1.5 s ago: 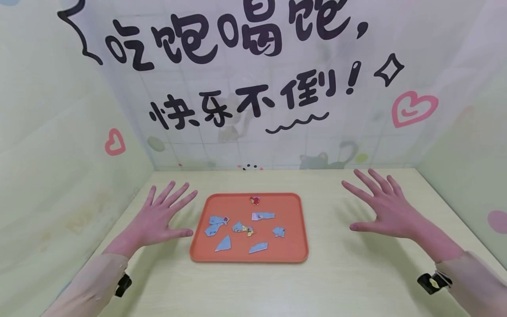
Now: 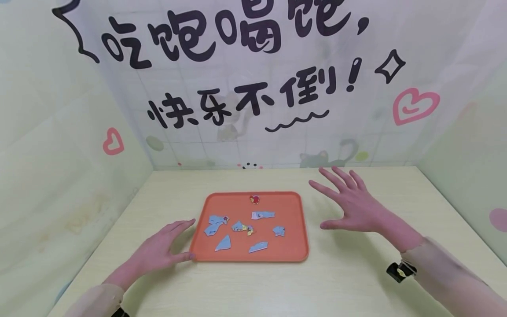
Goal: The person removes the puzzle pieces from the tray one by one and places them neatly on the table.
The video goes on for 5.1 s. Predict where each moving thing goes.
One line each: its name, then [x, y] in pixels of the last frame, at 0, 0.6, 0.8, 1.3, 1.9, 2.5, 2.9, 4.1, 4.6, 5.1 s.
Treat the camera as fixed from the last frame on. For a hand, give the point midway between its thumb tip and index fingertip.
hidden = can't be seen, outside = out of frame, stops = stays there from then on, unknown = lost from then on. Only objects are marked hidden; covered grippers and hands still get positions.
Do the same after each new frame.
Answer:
small blue star-shaped puzzle piece: [279, 231] [279, 231] [279, 231] [279, 231] [279, 231] [279, 230] [279, 231] [298, 190] [305, 184] [308, 189]
right hand: [306, 204] [289, 207] [282, 208] [270, 213] [266, 222] [269, 231] [269, 233] [289, 192] [296, 185] [299, 189]

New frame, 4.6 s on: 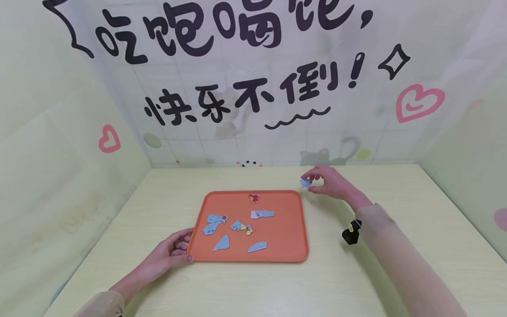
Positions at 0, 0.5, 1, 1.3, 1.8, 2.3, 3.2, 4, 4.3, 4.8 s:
small blue star-shaped puzzle piece: [306, 183] [309, 188] [310, 192] stops
right hand: [296, 184] [299, 188] [300, 192] [300, 193] [300, 194] [300, 195] [295, 189] [264, 188] [255, 194] [250, 207]

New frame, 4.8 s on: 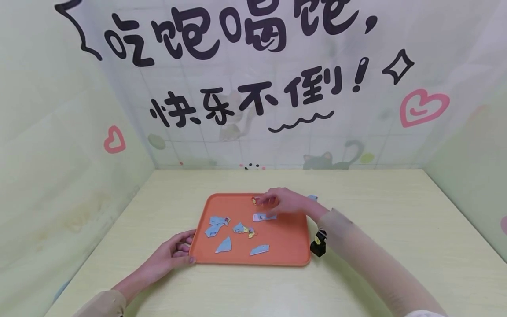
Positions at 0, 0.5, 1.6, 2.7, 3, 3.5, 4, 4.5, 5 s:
long blue and pink puzzle piece: [265, 217] [264, 217] [267, 206] [310, 186] [324, 185] [334, 189] [334, 195] stops
right hand: [253, 209] [253, 216] [258, 205] [300, 186] [314, 185] [326, 189] [326, 194] stops

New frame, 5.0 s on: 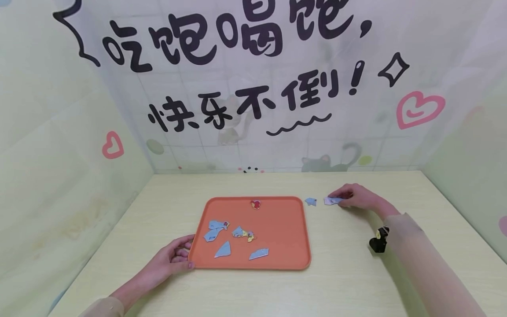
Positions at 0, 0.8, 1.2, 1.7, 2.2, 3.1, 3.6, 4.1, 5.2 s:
right hand: [325, 200] [325, 200] [325, 200] [325, 201] [325, 202] [301, 189] [273, 189] [254, 194] [243, 212]

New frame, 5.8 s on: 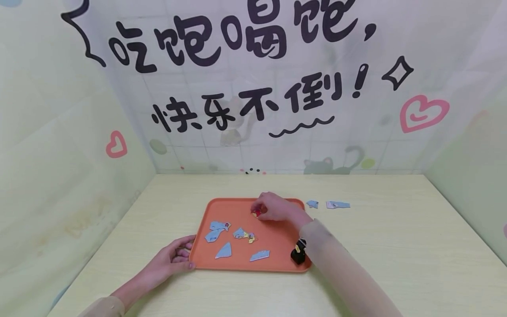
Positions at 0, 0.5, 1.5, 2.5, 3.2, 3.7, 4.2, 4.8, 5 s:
small red puzzle piece: [258, 212] [258, 215] [257, 215] [288, 195] [332, 192] [353, 195] [362, 199] [364, 205] [365, 205]
right hand: [246, 215] [245, 218] [247, 217] [277, 195] [321, 191] [342, 196] [351, 198] [354, 204] [354, 205]

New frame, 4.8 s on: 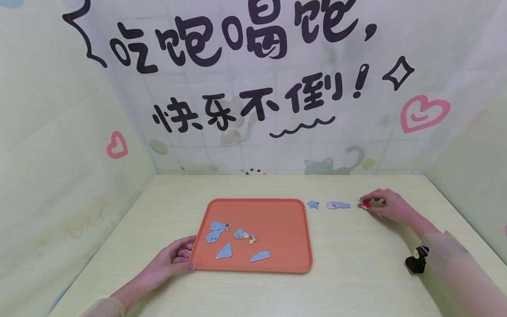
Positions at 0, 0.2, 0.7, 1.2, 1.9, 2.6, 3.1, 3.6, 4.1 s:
right hand: [354, 204] [355, 205] [354, 205] [354, 205] [352, 204] [313, 196] [277, 210] [258, 236] [250, 252]

